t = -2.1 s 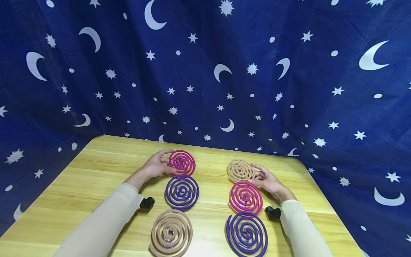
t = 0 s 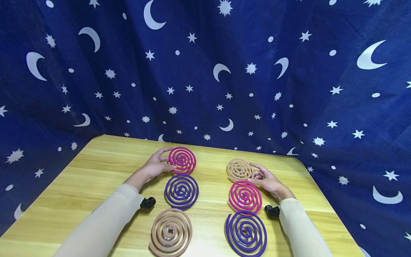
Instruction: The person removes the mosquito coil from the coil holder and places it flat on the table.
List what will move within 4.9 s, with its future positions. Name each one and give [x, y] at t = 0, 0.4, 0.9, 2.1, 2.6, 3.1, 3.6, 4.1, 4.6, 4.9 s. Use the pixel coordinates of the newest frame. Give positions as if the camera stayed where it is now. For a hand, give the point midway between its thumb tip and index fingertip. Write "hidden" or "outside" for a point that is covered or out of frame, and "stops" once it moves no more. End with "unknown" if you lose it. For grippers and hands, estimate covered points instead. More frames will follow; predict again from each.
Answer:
magenta mosquito coil: [182, 161] [178, 158] [166, 155] [157, 157] stops
left hand: [177, 159] [172, 157] [159, 153] [151, 155] [152, 156] [151, 159] [152, 158] [151, 161] stops

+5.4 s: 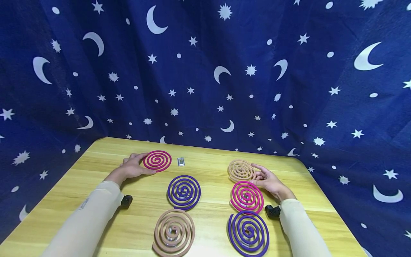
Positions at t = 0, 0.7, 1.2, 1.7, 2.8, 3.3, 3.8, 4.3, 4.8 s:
tan mosquito coil: [241, 172] [241, 171] [241, 170] [241, 170] [243, 171] [243, 171] [243, 171] [244, 169] [248, 167]
right hand: [258, 175] [258, 174] [258, 173] [257, 172] [259, 173] [260, 173] [260, 173] [261, 172] [266, 170]

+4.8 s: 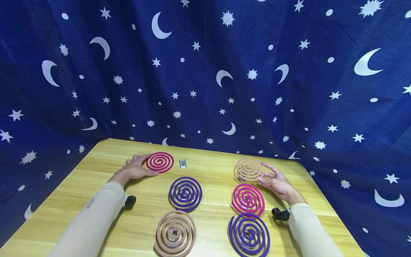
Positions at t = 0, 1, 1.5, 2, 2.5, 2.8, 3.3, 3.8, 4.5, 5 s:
tan mosquito coil: [249, 170] [262, 171] [263, 173] [264, 177] stops
right hand: [267, 173] [280, 174] [281, 177] [282, 181] [282, 184] [282, 185] [278, 182] [275, 183] stops

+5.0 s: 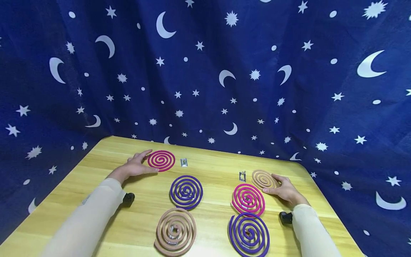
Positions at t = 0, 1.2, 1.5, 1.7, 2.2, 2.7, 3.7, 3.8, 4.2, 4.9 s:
left hand: [158, 162] [178, 171] [180, 178] [180, 182] [181, 188] [182, 190] stops

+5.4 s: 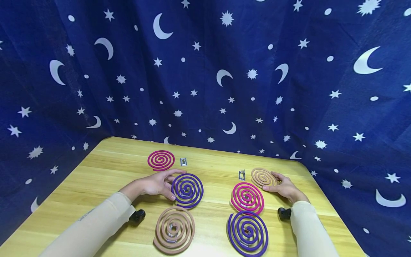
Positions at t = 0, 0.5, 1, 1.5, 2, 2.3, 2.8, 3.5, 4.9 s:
purple mosquito coil: [187, 191] [188, 188] [187, 187] [187, 185] [187, 185] [186, 184] [184, 183] [178, 181] [159, 179]
left hand: [183, 188] [183, 187] [183, 185] [183, 183] [183, 183] [182, 182] [179, 181] [174, 179] [155, 177]

